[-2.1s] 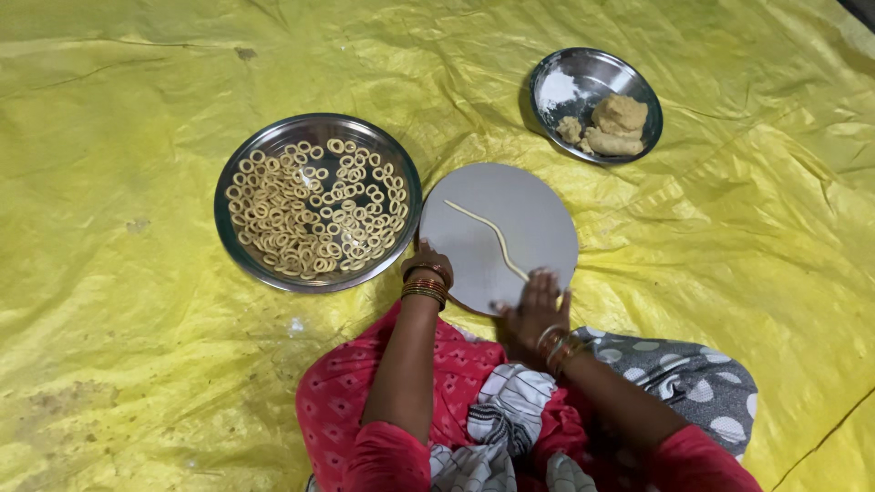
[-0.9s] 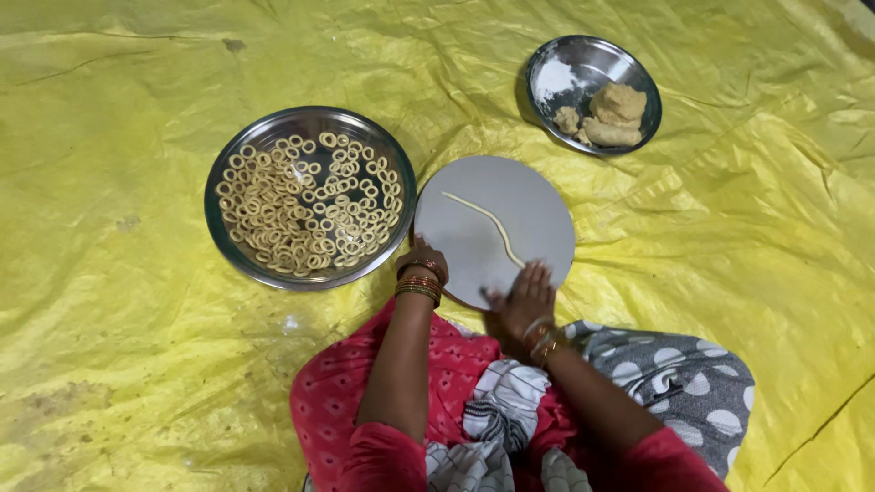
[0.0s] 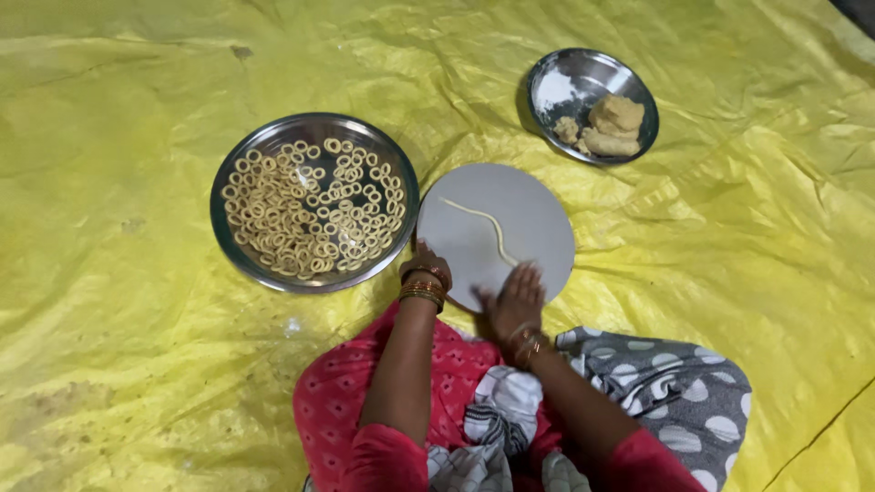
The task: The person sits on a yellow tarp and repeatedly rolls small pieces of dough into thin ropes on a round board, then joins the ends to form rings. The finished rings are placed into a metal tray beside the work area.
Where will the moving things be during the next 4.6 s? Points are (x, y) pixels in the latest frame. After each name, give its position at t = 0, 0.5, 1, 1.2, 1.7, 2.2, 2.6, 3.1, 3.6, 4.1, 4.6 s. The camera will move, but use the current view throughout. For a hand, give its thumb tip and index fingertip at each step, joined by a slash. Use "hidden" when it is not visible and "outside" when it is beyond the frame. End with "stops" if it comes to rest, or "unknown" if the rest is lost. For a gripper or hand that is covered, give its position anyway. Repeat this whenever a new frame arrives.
left hand: (439, 270)/(434, 256) (439, 274)/(433, 255) (440, 270)/(432, 252) (440, 272)/(433, 255) (438, 273)/(430, 253) (437, 275)/(430, 253) (439, 270)/(435, 257) (452, 273)/(444, 259) (452, 273)/(443, 266) stops
right hand: (482, 287)/(524, 264) (493, 266)/(538, 249) (465, 318)/(508, 284) (492, 305)/(543, 287) (495, 308)/(539, 284) (512, 297)/(561, 275) (559, 267)/(595, 251) (438, 229)/(453, 195) (439, 210)/(460, 182) (439, 214)/(461, 183) (432, 219)/(453, 188)

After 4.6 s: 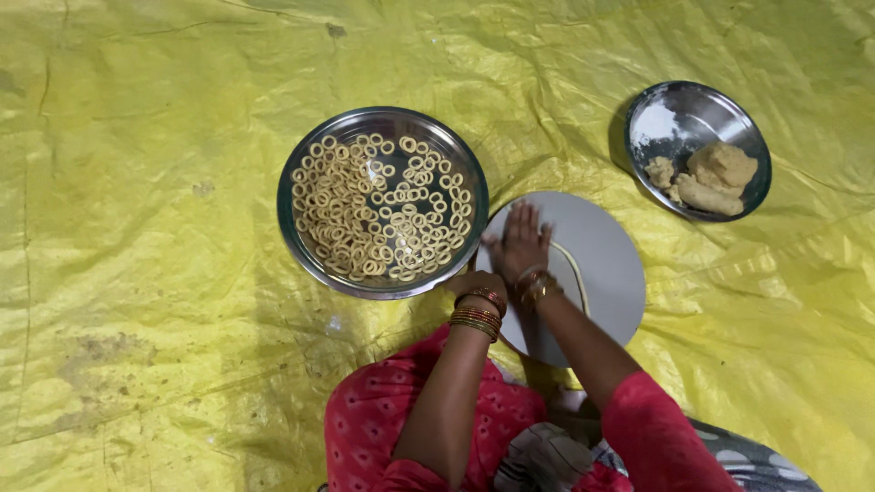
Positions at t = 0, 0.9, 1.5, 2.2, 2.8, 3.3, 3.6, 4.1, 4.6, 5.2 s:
thin dough rope: (574, 267) (570, 262) (570, 257) (568, 257) (564, 258) (570, 269) (562, 247) (564, 255) (568, 271) (556, 261)
left hand: (496, 295)/(490, 291) (505, 284)/(492, 271) (502, 298)/(489, 284) (500, 294)/(492, 285) (497, 299)/(488, 291) stops
right hand: (491, 234)/(520, 204) (476, 245)/(505, 212) (482, 231)/(510, 204) (498, 239)/(529, 208) (488, 264)/(520, 225) (503, 265)/(537, 230) (513, 224)/(552, 196) (510, 240)/(548, 211) (497, 270)/(529, 232) (501, 212)/(499, 205)

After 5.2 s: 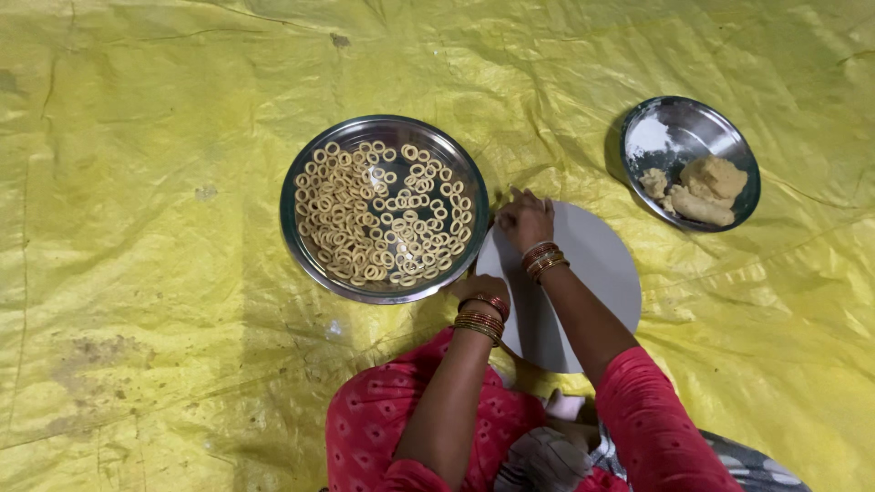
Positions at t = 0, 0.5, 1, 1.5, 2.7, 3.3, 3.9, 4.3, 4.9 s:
thin dough rope: (559, 272) (549, 265) (563, 268) (563, 287) (576, 290) (571, 288) (555, 291) (560, 299) (560, 299)
small dough ring: hidden hidden hidden hidden hidden (525, 271) (516, 254) (533, 269) (535, 274)
left hand: (498, 298)/(491, 301) (517, 261)/(512, 284) (514, 301)/(511, 302) (518, 275)/(508, 254) (529, 275)/(548, 260) (517, 274)/(533, 237) (520, 259)/(483, 225) (533, 272)/(510, 232) (528, 268)/(524, 244)
right hand: (502, 222)/(500, 215) (533, 288)/(533, 277) (563, 299)/(555, 280) (526, 286)/(524, 273) (532, 287)/(526, 279) (542, 285)/(533, 275) (514, 297)/(519, 289) (548, 272)/(529, 269) (551, 275)/(543, 271)

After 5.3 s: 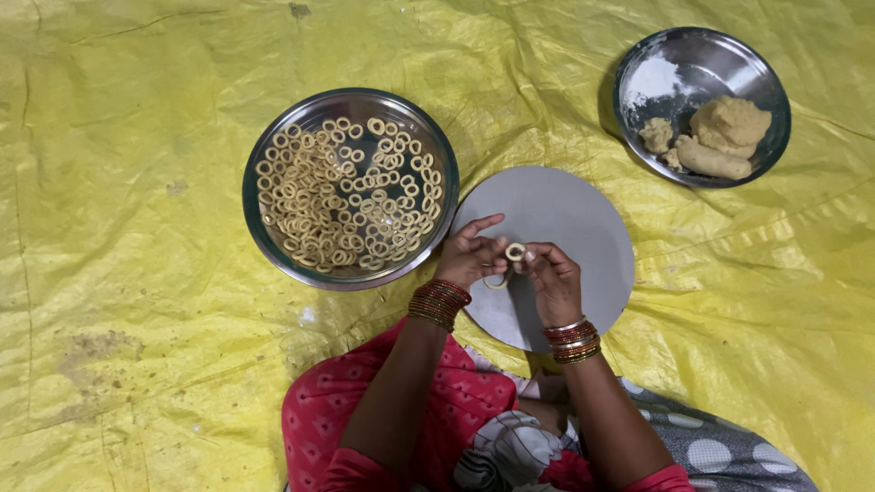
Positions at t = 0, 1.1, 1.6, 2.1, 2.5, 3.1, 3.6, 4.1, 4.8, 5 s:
thin dough rope: (505, 282) (505, 282) (505, 282) (535, 275) (561, 271) (563, 307) (551, 247) (549, 254) (532, 256) (534, 267)
small dough ring: (515, 251) (462, 206) (425, 173) hidden hidden hidden hidden hidden hidden hidden
left hand: (502, 240)/(501, 221) (434, 203)/(419, 191) (262, 218)/(247, 208) (491, 245)/(487, 228) (496, 273)/(503, 270) (521, 254)/(523, 248) (484, 221)/(474, 191) (448, 220)/(448, 204) (438, 203)/(448, 200) (454, 209)/(464, 206)
right hand: (530, 254)/(524, 251) (477, 207)/(470, 208) (425, 179)/(424, 177) (576, 294)/(578, 283) (587, 316)/(602, 309) (631, 290)/(630, 287) (556, 268)/(558, 247) (469, 268)/(500, 225) (463, 292)/(498, 249) (482, 324)/(512, 278)

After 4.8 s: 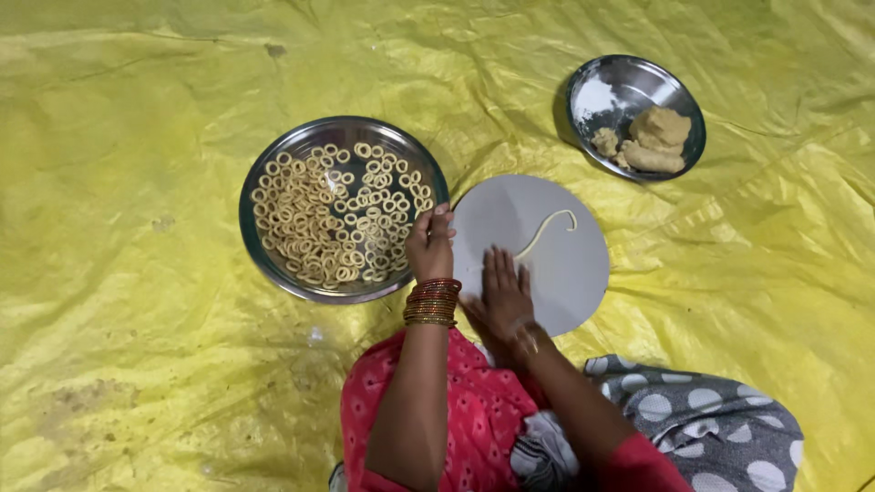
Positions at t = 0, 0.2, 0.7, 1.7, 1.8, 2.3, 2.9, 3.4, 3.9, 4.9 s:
right hand: (465, 294)/(492, 249) (489, 320)/(508, 275) (472, 276)/(496, 231) (478, 306)/(496, 258) (471, 278)/(489, 233) (475, 322)/(491, 271) (478, 326)/(497, 274) (482, 275)/(511, 230) (460, 287)/(477, 240) (469, 334)/(488, 282)

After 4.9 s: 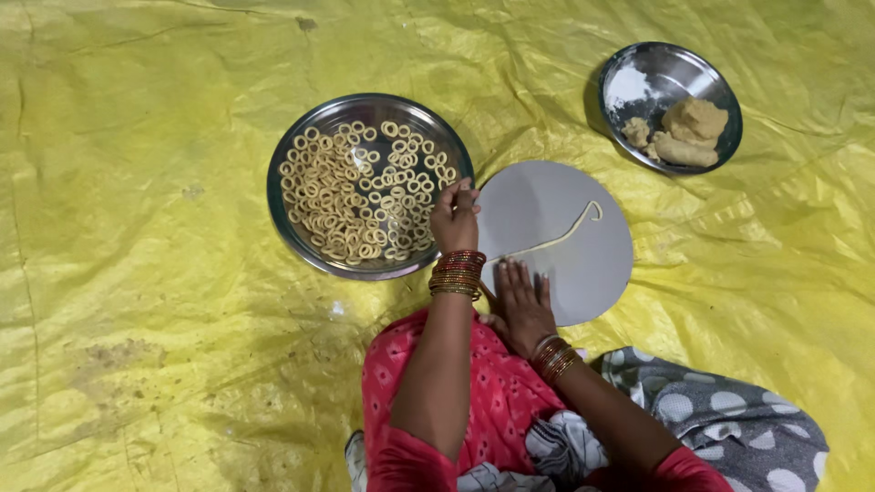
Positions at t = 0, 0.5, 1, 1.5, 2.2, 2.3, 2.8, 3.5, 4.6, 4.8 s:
thin dough rope: (547, 245) (549, 245) (555, 240) (565, 232) stops
small dough ring: hidden hidden hidden hidden hidden hidden hidden (509, 211) (534, 242) (532, 241)
left hand: (462, 189)/(467, 184) (473, 204)/(472, 194) (485, 247)/(487, 245) (511, 225)/(506, 218) (528, 229)/(529, 210) (528, 232)/(533, 214) (522, 232)/(542, 216) (505, 223)/(494, 194) (521, 244)/(523, 217) (524, 240)/(522, 218)
right hand: (480, 317)/(502, 267) (479, 289)/(491, 247) (532, 255)/(530, 237) (534, 245)/(529, 234) (534, 247)/(526, 244) (533, 247)/(526, 244) (536, 249)/(525, 245) (508, 274)/(508, 265) (544, 243)/(540, 237) (542, 244)/(538, 238)

